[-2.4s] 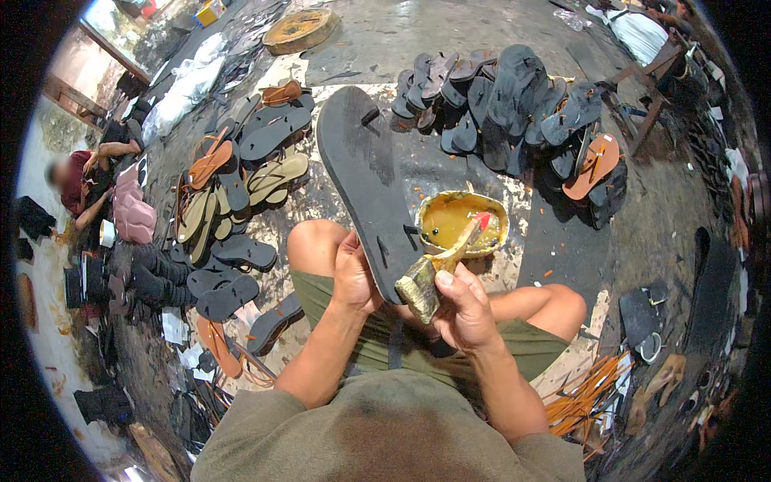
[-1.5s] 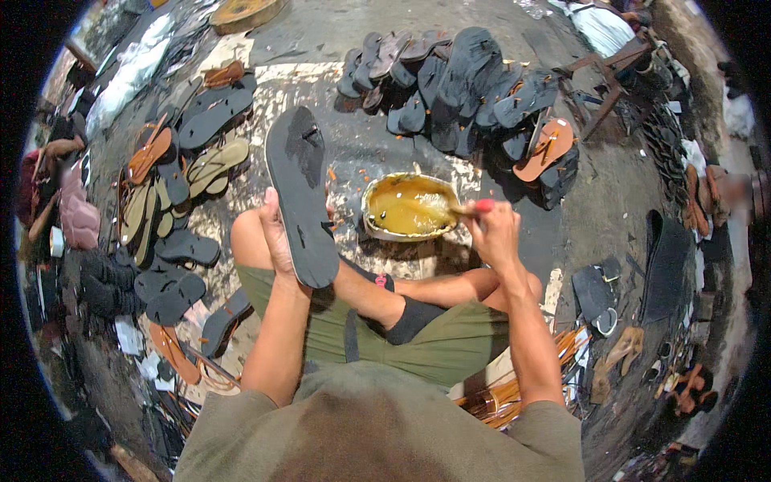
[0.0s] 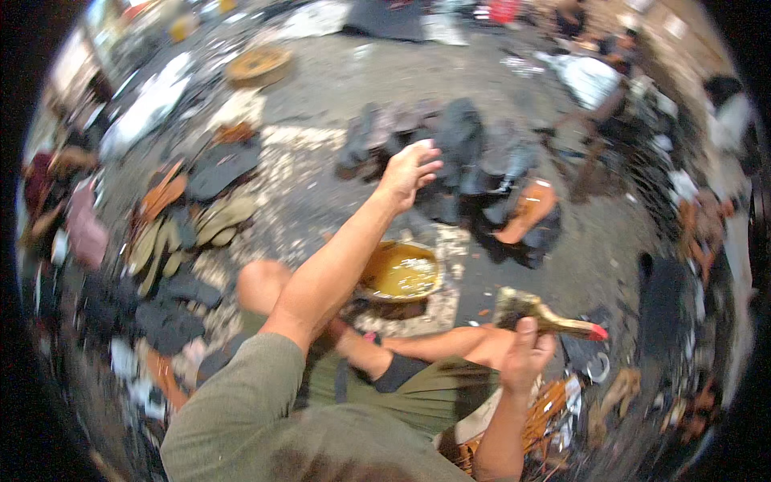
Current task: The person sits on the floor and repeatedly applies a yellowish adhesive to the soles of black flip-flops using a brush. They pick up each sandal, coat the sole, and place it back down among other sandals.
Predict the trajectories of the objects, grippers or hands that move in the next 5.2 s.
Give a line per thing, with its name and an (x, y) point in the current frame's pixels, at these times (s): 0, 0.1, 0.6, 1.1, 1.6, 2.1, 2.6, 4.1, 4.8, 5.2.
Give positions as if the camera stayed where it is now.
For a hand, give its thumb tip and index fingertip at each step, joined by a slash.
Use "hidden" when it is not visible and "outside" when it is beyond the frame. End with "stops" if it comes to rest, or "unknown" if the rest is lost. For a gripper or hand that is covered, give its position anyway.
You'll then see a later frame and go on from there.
glue brush with red-tipped handle: (548, 319) (545, 302) (516, 260) (425, 259) (536, 256) (404, 241) (461, 259) (520, 300) (465, 264) (430, 259)
olive flip-flop with black sole: (190, 290) (190, 290) (205, 282) (240, 289) (232, 271) (344, 321) (345, 363) (344, 125) stops
olive flip-flop with black sole: (224, 169) (224, 169) (224, 169) (224, 169) (224, 169) (224, 169) (224, 169) (224, 169) (206, 176) (241, 284)
left hand: (426, 141)/(432, 143) (372, 159)/(383, 169) (198, 274)/(193, 292) (243, 319)/(205, 285) (227, 259)/(223, 242) (307, 297)/(349, 279) (314, 348)/(359, 334) (317, 129)/(335, 136) (208, 167)/(212, 157) (231, 298)/(241, 281)
right hand: (523, 320)/(529, 306) (532, 303)/(528, 304) (504, 266)/(502, 266) (416, 267)/(419, 256) (517, 252)/(516, 247) (373, 250)/(385, 232) (433, 261)/(436, 252) (502, 302)/(505, 301) (446, 269)/(450, 260) (417, 268)/(423, 257)

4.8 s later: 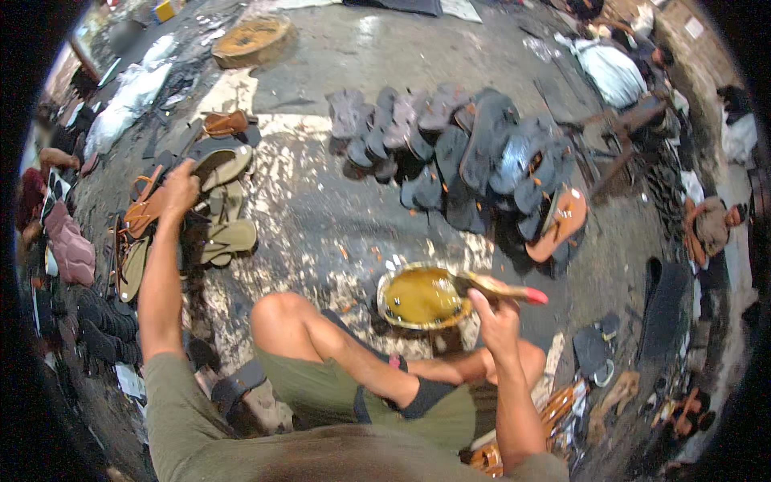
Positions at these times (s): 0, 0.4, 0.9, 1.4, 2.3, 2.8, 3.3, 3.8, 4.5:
glue brush with red-tipped handle: (494, 288) (458, 284) (574, 300) (425, 324) (413, 366) (383, 385) (540, 332) (511, 288) (542, 291)
olive flip-flop with black sole: (189, 193) (249, 341) (248, 304) (369, 386) (348, 341) (358, 311) (350, 104) stops
olive flip-flop with black sole: (225, 237) (225, 237) (225, 237) (225, 237) (225, 237) (225, 237) (225, 237) (221, 247) (287, 352)
left hand: (191, 178)/(195, 164) (239, 345)/(248, 331) (255, 312)/(237, 275) (322, 366)/(359, 341) (292, 319)/(358, 301) (313, 285)/(366, 286) (336, 113)/(341, 123) (208, 230)/(208, 242) (302, 355)/(253, 297)
right hand: (474, 294)/(478, 282) (443, 294)/(450, 281) (557, 296)/(554, 286) (389, 349)/(397, 331) (380, 380)/(383, 367) (371, 400)/(363, 386) (515, 341)/(526, 324) (493, 292)/(494, 282) (520, 296)/(527, 288)

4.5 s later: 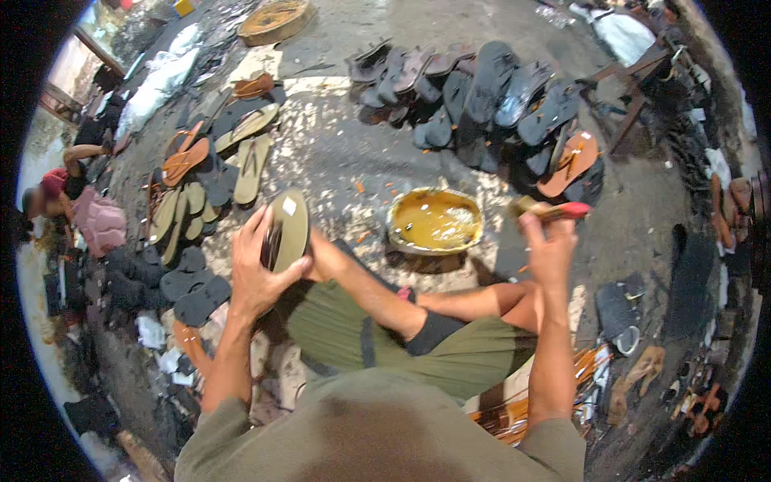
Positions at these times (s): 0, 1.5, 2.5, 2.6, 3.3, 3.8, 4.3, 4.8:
glue brush with red-tipped handle: (549, 211) (406, 272) (524, 226) (538, 230) (522, 194) (508, 201) (485, 194) (491, 220)
olive flip-flop with black sole: (287, 235) (350, 224) (388, 73) (367, 65) stops
orange flip-flop with black sole: (249, 324) (249, 324) hidden hidden (223, 306) (268, 268) (304, 265) (339, 278)
left hand: (307, 263)/(267, 208) (303, 196)/(371, 194) (340, 59)/(373, 73) (326, 59)/(331, 73) (228, 318)/(222, 298) (274, 259)/(244, 228) (280, 238)/(301, 207) (307, 252)/(343, 224)
right hand: (527, 215)/(534, 210) (374, 279)/(379, 259) (491, 236)/(499, 218) (512, 235)/(520, 219) (501, 204)/(497, 202) (481, 218)/(484, 205) (453, 202)/(459, 193) (494, 232)/(497, 218)

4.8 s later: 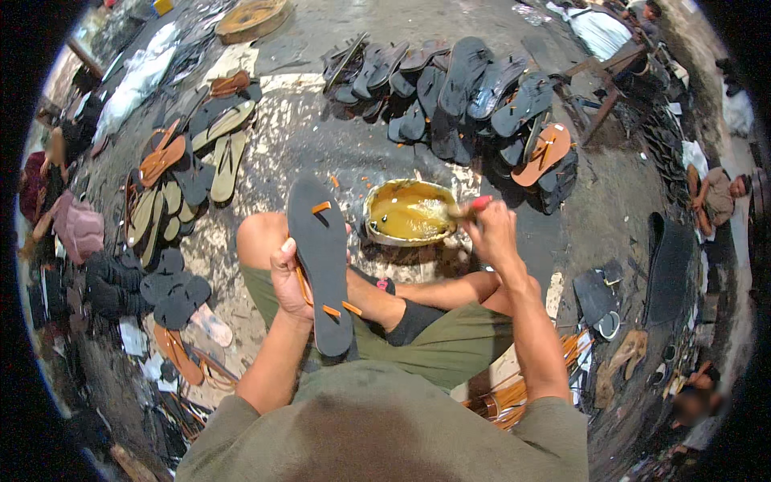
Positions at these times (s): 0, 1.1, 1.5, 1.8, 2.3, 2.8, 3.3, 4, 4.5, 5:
glue brush with red-tipped handle: (467, 211) (479, 224) (385, 258) (368, 217) (516, 239) (521, 207) (424, 200) (407, 209) (406, 193) (399, 249)
orange flip-flop with black sole: (320, 265) (340, 271) (319, 196) (350, 217) (377, 56) (364, 60) stops
orange flip-flop with black sole: hidden hidden hidden hidden hidden hidden (251, 246) (302, 253) (336, 284) (331, 214)
left hand: (287, 242)/(322, 214) (302, 261)/(353, 256) (281, 182)/(334, 166) (319, 190)/(360, 183) (324, 63)/(339, 72) (270, 271)/(259, 259) (255, 264)/(236, 230) (267, 237)/(297, 215) (281, 254)/(338, 237) (290, 207)/(341, 196)
right hand: (471, 222)/(473, 209) (439, 234)/(436, 227) (350, 275)/(361, 253) (357, 241)/(350, 217) (486, 245)/(492, 232) (499, 208)/(495, 210) (418, 210)/(428, 205) (383, 218)/(384, 201) (378, 217)/(382, 201) (365, 261)/(368, 239)

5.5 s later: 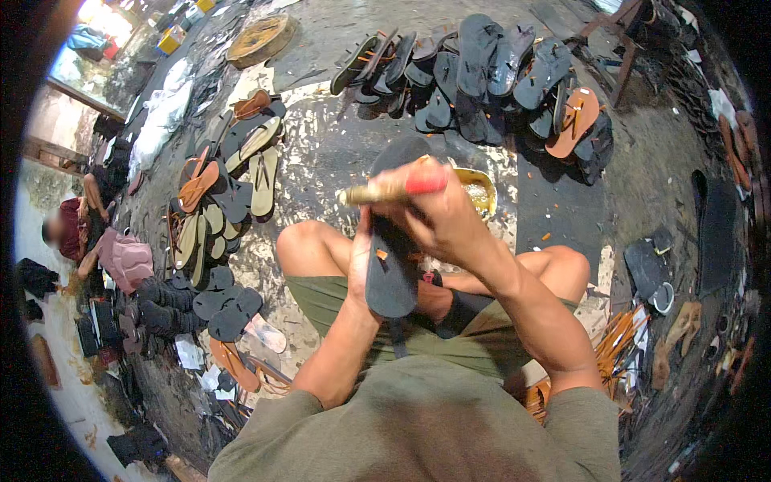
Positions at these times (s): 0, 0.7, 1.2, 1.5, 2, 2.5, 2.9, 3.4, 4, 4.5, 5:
glue brush with red-tipped handle: (392, 189) (570, 202) (564, 169) (475, 185) (573, 170) (435, 195) (437, 221) (501, 167) (449, 187) (419, 205) (566, 197)
orange flip-flop with black sole: (395, 229) (400, 55) stops
orange flip-flop with black sole: (199, 184) (199, 184) (208, 188) (223, 175) (311, 231) (390, 266) (392, 264) (387, 299) (382, 193) (393, 188) (428, 36)
left hand: (355, 204)/(401, 188) (337, 73)/(348, 77) (188, 183)/(190, 190) (205, 179)/(199, 172) (330, 255)/(303, 208) (341, 224)/(388, 208) (341, 226)/(392, 206) (362, 304)/(397, 296) (352, 191)/(390, 172) (361, 188)/(400, 176) (355, 59)/(356, 65)
right hand: (389, 225)/(376, 201) (545, 209)/(546, 215) (543, 176)/(544, 181) (466, 197)/(470, 183) (544, 178)/(546, 175) (404, 221)/(406, 204) (414, 228)/(415, 210) (482, 180)/(485, 170) (419, 221)/(420, 199) (405, 230)/(398, 208) (532, 208)/(539, 196)

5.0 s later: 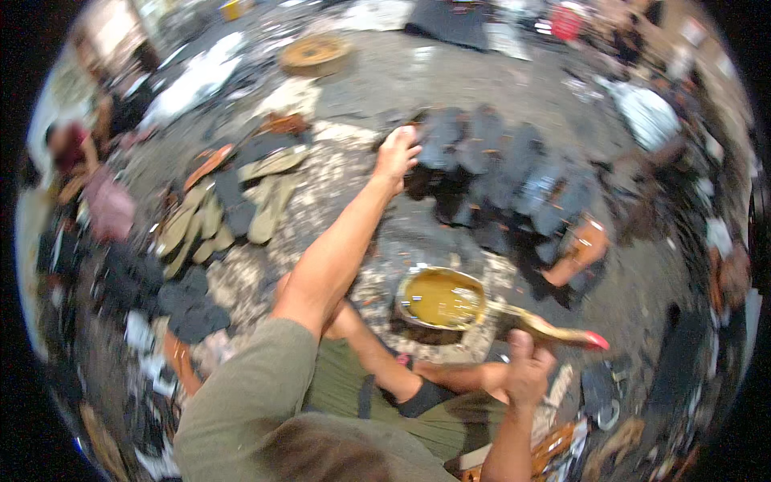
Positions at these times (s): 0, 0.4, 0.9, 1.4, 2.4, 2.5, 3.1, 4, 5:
glue brush with red-tipped handle: (548, 329) (535, 309) (501, 302) (439, 297) (500, 312) (528, 306) (444, 331) (530, 362) (550, 287)
olive flip-flop with black sole: (270, 208) (271, 203) (307, 301) (377, 359) (374, 337) (373, 326) (394, 271) (406, 257) (491, 146)
dark flip-flop with brown straps: hidden hidden hidden hidden (145, 221) (145, 221) (145, 221) hidden (155, 197)
left hand: (400, 128)/(396, 129) (271, 193)/(266, 190) (314, 327)/(289, 276) (338, 326)/(390, 316) (352, 326)/(381, 329) (354, 295)/(384, 295) (363, 259)/(408, 257) (385, 220)/(422, 224) (175, 198)/(157, 198)
right hand: (515, 332)/(524, 321) (510, 312)/(513, 304) (494, 315)/(497, 304) (415, 311)/(423, 294) (495, 313)/(505, 301) (501, 312)/(508, 307) (416, 338)/(422, 319) (489, 366)/(500, 344) (538, 293)/(540, 300)

